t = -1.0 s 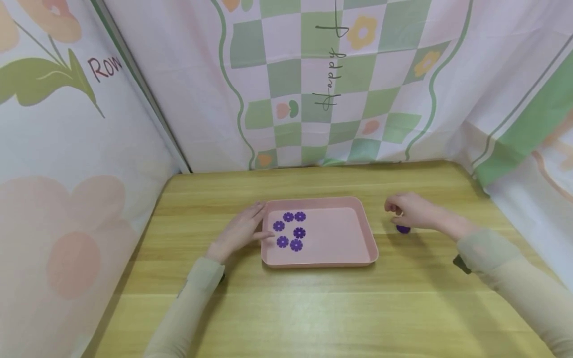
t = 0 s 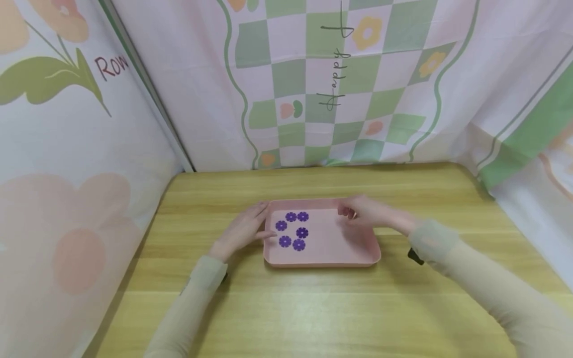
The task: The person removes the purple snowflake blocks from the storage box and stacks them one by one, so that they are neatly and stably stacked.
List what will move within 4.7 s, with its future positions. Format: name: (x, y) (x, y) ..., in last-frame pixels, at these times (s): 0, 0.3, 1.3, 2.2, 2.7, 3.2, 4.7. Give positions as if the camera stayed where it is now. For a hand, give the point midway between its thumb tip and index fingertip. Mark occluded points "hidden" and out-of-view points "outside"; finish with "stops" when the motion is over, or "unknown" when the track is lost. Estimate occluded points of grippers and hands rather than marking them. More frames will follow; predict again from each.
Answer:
right hand: (356, 218) (343, 221) (319, 229) (314, 232) (313, 233) stops

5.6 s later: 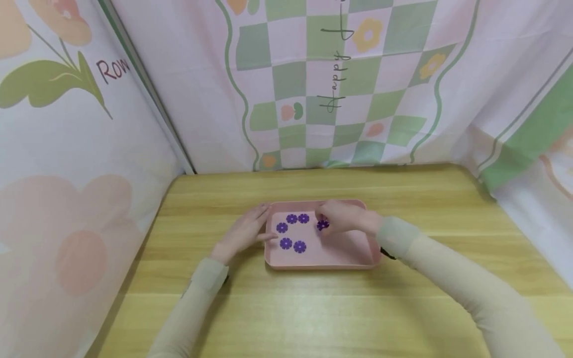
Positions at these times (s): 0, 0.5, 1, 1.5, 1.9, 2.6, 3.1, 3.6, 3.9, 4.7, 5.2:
dark purple snowflake block: (322, 225) (345, 216) (376, 213) (399, 218) (405, 223) (407, 227) stops
right hand: (333, 229) (356, 221) (387, 217) (410, 221) (417, 226) (418, 229) (418, 229) (418, 226) (409, 220) (359, 214) (336, 216)

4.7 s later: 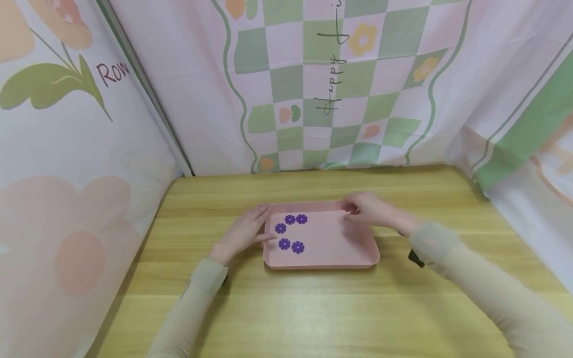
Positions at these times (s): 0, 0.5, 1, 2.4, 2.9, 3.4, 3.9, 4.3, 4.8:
right hand: (356, 214) (334, 216) (322, 217) (312, 224) stops

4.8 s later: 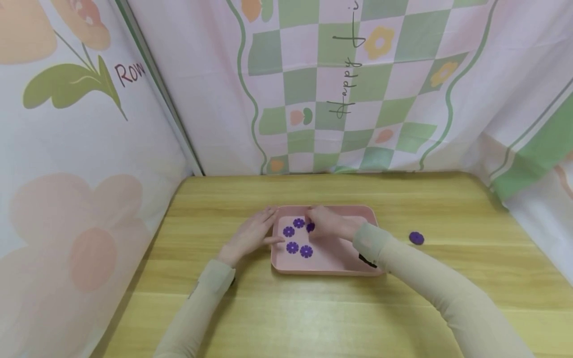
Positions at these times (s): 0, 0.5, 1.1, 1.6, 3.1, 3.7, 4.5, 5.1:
purple snowflake block: (311, 227) (317, 221) (350, 213) (378, 211) (415, 234) stops
right hand: (322, 231) (327, 225) (359, 217) (386, 215) (425, 236) (425, 237) (418, 227) (390, 225)

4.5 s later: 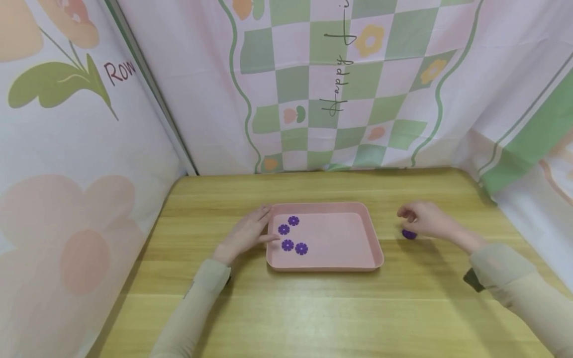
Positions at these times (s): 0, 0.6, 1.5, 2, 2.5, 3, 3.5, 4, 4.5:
right hand: (410, 222) (383, 221) (341, 228) (326, 240) (318, 247) stops

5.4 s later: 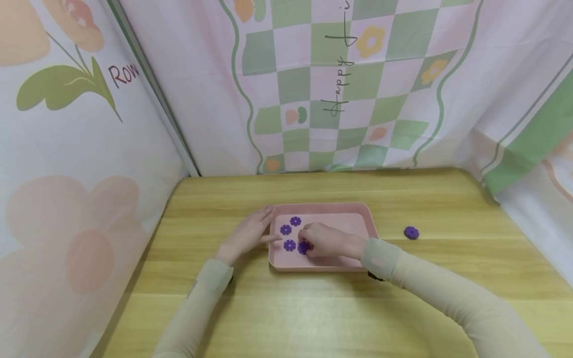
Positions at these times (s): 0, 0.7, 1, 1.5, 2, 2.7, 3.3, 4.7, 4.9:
purple snowflake block: (304, 248) (319, 236) (332, 227) (359, 218) (384, 218) (407, 222) (410, 229) stops
right hand: (317, 250) (332, 239) (345, 231) (372, 222) (398, 221) (420, 226) (422, 231) (411, 219) (399, 215)

